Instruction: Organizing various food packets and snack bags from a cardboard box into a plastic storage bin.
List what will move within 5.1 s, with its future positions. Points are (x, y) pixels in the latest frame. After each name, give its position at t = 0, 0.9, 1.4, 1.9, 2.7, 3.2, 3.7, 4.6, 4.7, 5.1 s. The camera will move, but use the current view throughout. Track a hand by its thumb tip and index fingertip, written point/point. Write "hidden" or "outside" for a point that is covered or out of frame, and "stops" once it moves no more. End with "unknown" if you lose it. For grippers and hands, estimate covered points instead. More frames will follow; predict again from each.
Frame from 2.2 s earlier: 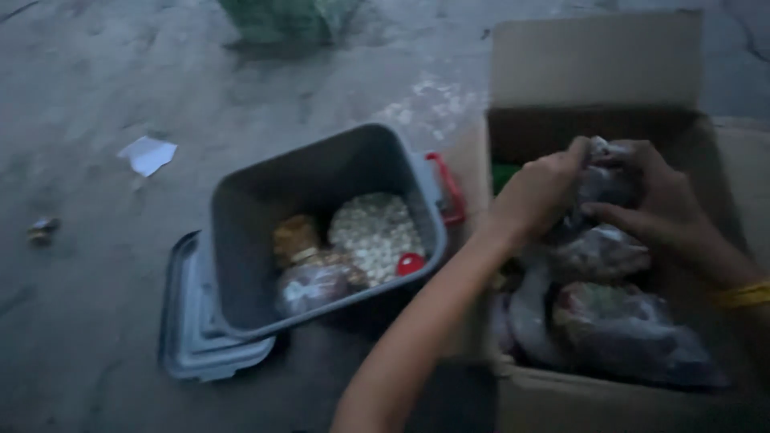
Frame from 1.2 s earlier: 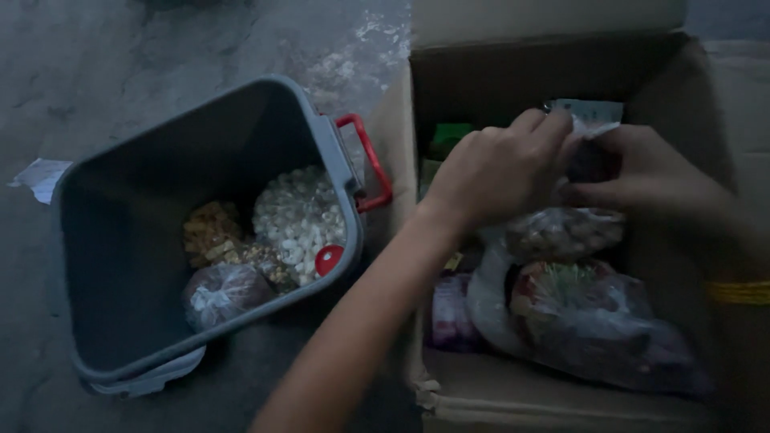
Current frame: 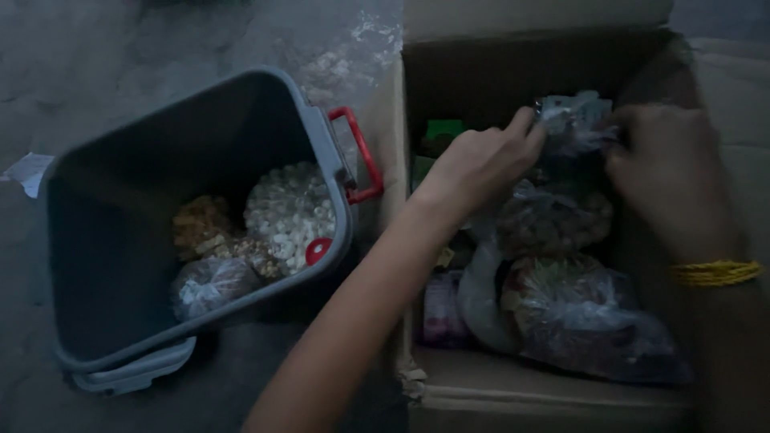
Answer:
small clear bag of dark food: (575, 150) (561, 174) (548, 172) (548, 172) (548, 172) (548, 172) hidden hidden hidden hidden
bunch of flat grey-green sachets: (574, 108) (574, 108) (579, 113) (563, 109) (551, 123) (574, 113) hidden hidden hidden hidden
clear bag of golden snack sticks: (201, 226) (201, 226) (201, 226) (201, 226) (201, 226) (201, 226) (201, 226) (201, 226) (205, 226) (219, 225)
left hand: (517, 152)/(534, 120) (497, 205)/(536, 154) (501, 194)/(525, 156) (499, 197)/(510, 168) (503, 192)/(511, 172) (494, 200)/(508, 171) (529, 154)/(536, 111) (279, 222)/(280, 211) (283, 219)/(285, 210) (278, 194)/(278, 186)
right hand: (617, 153)/(612, 122) (589, 197)/(601, 192) (547, 177)/(581, 126) (571, 135)/(588, 116) (546, 152)/(568, 95) (581, 131)/(607, 78) (521, 113)/(513, 83) (330, 198)/(338, 182) (320, 199)/(334, 185) (303, 216)/(315, 201)

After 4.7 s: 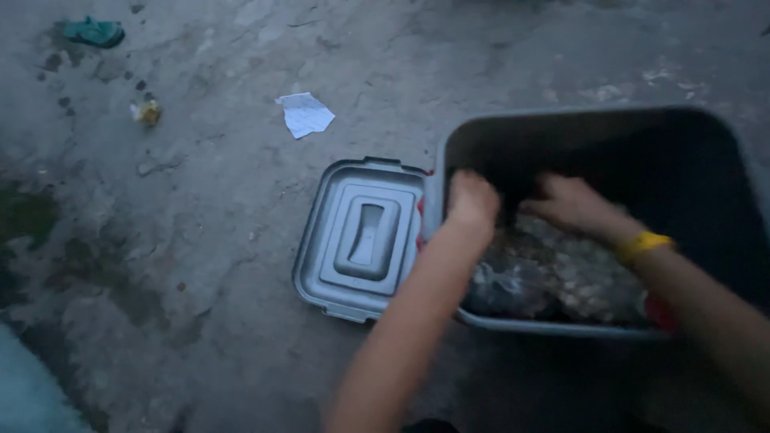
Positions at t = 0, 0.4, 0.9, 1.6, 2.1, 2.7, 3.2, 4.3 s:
clear bag of golden snack sticks: (490, 209) (501, 211) (515, 214) (609, 185) outside outside outside outside
left hand: (485, 212)/(483, 202) (492, 187)/(490, 178) (502, 184)/(502, 177) (537, 172)/(524, 144) outside outside outside outside
right hand: (534, 206)/(543, 197) (511, 216)/(514, 204) (517, 207)/(503, 182) (568, 177)/(564, 135) outside outside outside outside

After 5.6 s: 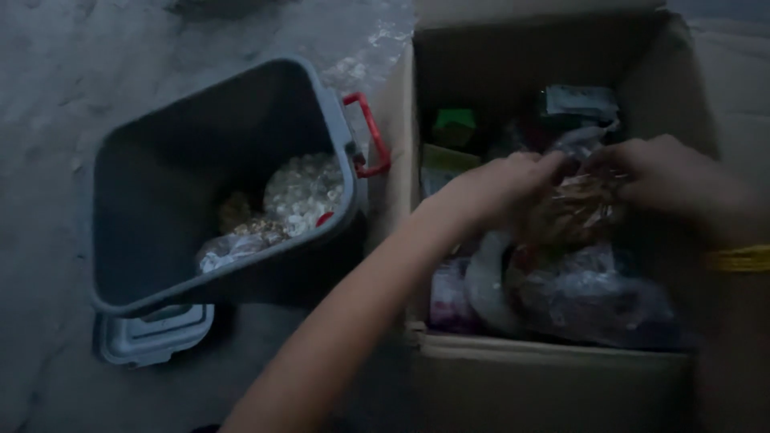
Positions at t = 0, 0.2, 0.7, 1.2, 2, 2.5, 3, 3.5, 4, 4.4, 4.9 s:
clear bag of golden snack sticks: (575, 207) (578, 216) (587, 215) (576, 221) (575, 211) (577, 217) (579, 215) (592, 217) (599, 209) (614, 212) hidden
left hand: (529, 221)/(565, 157) (547, 184)/(550, 145) (567, 189)/(557, 166) (535, 183)/(542, 166) (542, 180)/(544, 172) (573, 197)/(576, 176) (552, 227)/(559, 189) (567, 219)/(563, 186) (555, 203)/(555, 193) (510, 166)/(504, 131) (259, 155)/(266, 154)
right hand: (612, 187)/(595, 163) (609, 197)/(617, 181) (638, 198)/(650, 191) (626, 205)/(626, 195) (614, 207)/(624, 185) (605, 209)/(609, 192) (616, 205)/(613, 193) (610, 208)/(619, 198) (631, 213)/(632, 198) (640, 147)/(642, 133) (303, 123)/(306, 109)

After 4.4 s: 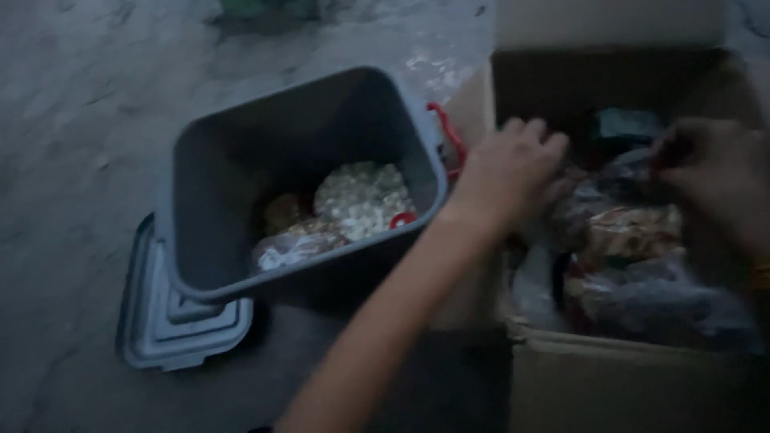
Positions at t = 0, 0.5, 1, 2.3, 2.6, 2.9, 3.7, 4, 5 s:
clear bag of golden snack sticks: (285, 213) (285, 213) hidden hidden hidden hidden (348, 179) (353, 157) (336, 153)
left hand: (558, 182)/(553, 152) (321, 158)/(323, 158) (346, 219)/(351, 211) (347, 217)/(362, 194) (347, 218)/(366, 197) (353, 213)/(357, 212) (370, 162)/(358, 158) (370, 145)/(360, 123) (354, 146)/(332, 84)
right hand: (657, 177)/(658, 166) (379, 130)/(381, 119) (377, 195)/(370, 188) (390, 201)/(386, 200) (391, 202)/(384, 202) (394, 204)/(391, 205) (386, 139)/(410, 144) (395, 114)/(406, 131) (402, 144)/(409, 116)

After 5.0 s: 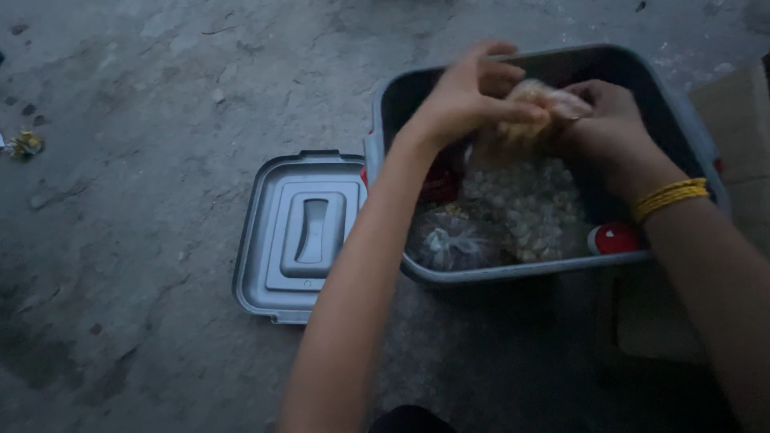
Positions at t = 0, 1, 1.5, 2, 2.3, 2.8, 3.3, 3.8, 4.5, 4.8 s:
clear bag of golden snack sticks: (529, 120) (533, 107) (546, 89) (689, 60) outside outside outside outside outside outside
left hand: (531, 117)/(505, 41) (512, 68)/(489, 65) (551, 80)/(509, 54) (615, 49)/(592, 59) (711, 52)/(677, 55) outside outside outside outside outside/(756, 170)
right hand: (560, 125)/(570, 95) (564, 83)/(555, 94) (562, 81)/(572, 68) (633, 81)/(664, 31) (756, 67)/(733, 38) outside outside outside outside outside

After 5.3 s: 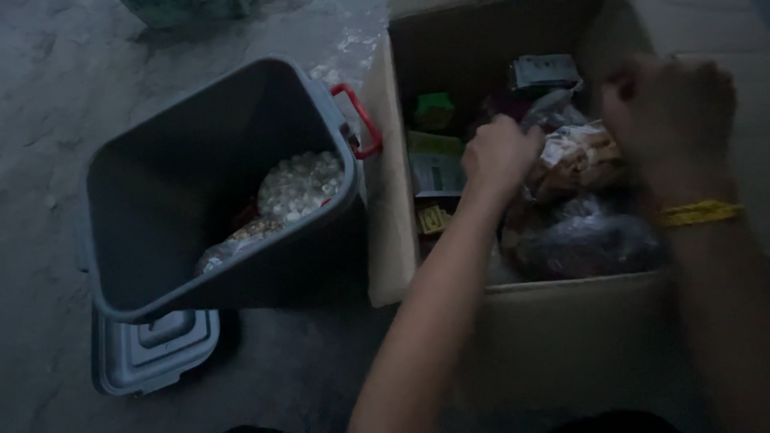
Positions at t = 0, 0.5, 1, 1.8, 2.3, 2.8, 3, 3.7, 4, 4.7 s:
clear bag of golden snack sticks: (575, 156) (571, 157) (578, 153) (557, 145) (552, 152) (510, 178) (510, 178) hidden hidden hidden
left hand: (534, 133)/(508, 136) (555, 137)/(516, 88) (584, 183)/(570, 115) (549, 186)/(523, 114) (544, 189)/(506, 122) (524, 124)/(518, 107) (396, 95)/(386, 81) (276, 166)/(280, 157) (290, 189)/(296, 180) (289, 176)/(296, 167)
right hand: (608, 80)/(619, 79) (598, 110)/(593, 108) (594, 154)/(608, 144) (581, 133)/(600, 112) (579, 149)/(596, 123) (563, 72)/(565, 76) (487, 71)/(481, 72) (340, 128)/(340, 108) (390, 160)/(387, 141) (338, 141)/(333, 133)

